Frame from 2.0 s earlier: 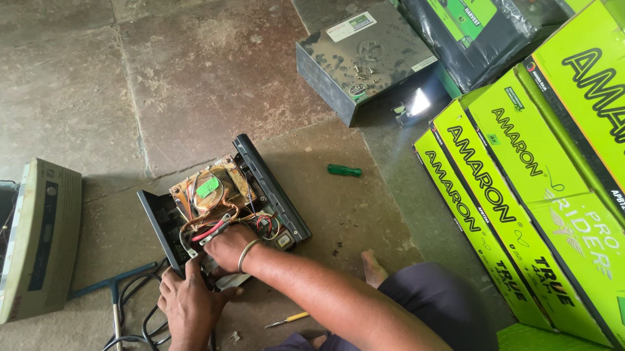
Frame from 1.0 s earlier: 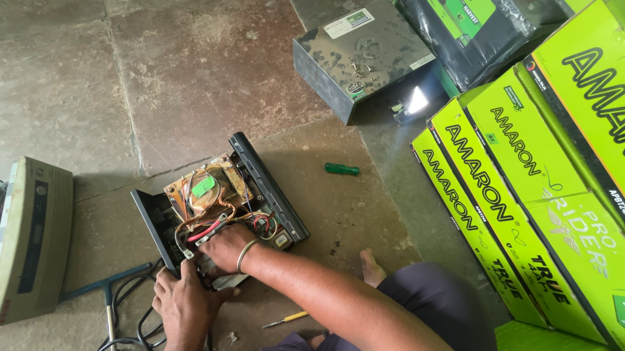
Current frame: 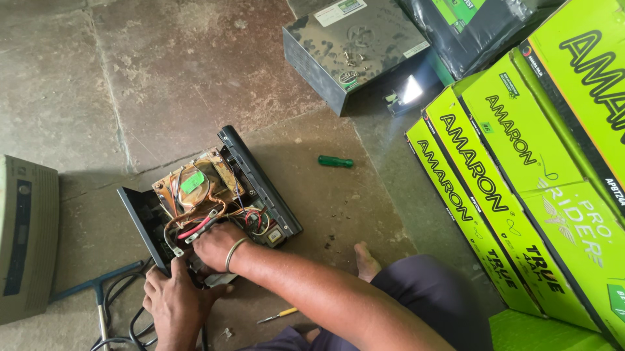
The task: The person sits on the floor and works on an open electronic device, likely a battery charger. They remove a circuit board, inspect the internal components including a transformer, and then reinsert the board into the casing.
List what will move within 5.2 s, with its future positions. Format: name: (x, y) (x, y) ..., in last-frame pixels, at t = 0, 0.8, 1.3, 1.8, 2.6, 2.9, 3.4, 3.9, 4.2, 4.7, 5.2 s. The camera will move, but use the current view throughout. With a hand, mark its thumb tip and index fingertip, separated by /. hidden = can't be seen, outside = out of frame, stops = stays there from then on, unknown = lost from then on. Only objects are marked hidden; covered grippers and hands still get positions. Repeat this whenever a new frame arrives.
open black inverter casing with transformer: (208, 209) (207, 208) (214, 213) (215, 223) (214, 225) (216, 225) (216, 225) (209, 233) (211, 230) (216, 223) (217, 218)
green circuit board with heat sinks: (246, 231) (245, 230) (226, 253) (235, 257) (235, 257) (235, 257) (235, 257) (235, 257) (237, 257) (242, 253) (241, 253)
left hand: (230, 289)/(178, 258) (230, 289)/(179, 256) (226, 299)/(180, 251) (215, 292)/(188, 256) (221, 296)/(186, 256) (221, 296)/(186, 256) (221, 294)/(185, 255) (207, 277)/(196, 252) (234, 287)/(197, 247) (223, 276)/(201, 247) (238, 288)/(205, 249)
right hand: (203, 250)/(205, 248) (202, 250)/(204, 248) (244, 273)/(223, 239) (294, 219)/(289, 198) (296, 225)/(279, 190) (294, 235)/(276, 189) (286, 243)/(282, 232) (276, 238)/(239, 204) (275, 235)/(247, 192) (283, 228)/(253, 193) (300, 195)/(301, 189)

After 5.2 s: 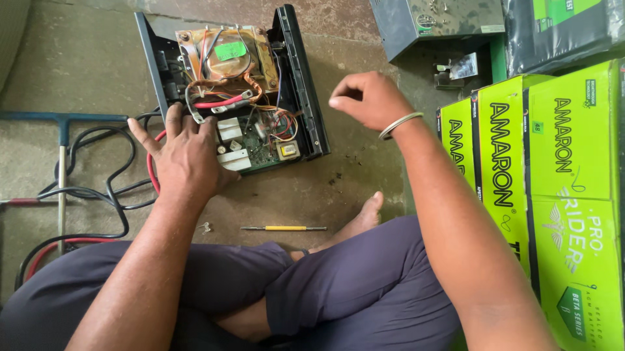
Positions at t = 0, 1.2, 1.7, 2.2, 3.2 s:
left hand: (232, 177)/(210, 123) (226, 175)/(208, 124) (233, 180)/(203, 129) (227, 180)/(204, 130) (206, 155)/(209, 125)
right hand: (336, 106)/(336, 101) (356, 144)/(351, 143) (349, 174)/(348, 171) (371, 157)/(379, 151) (356, 146)/(357, 139)

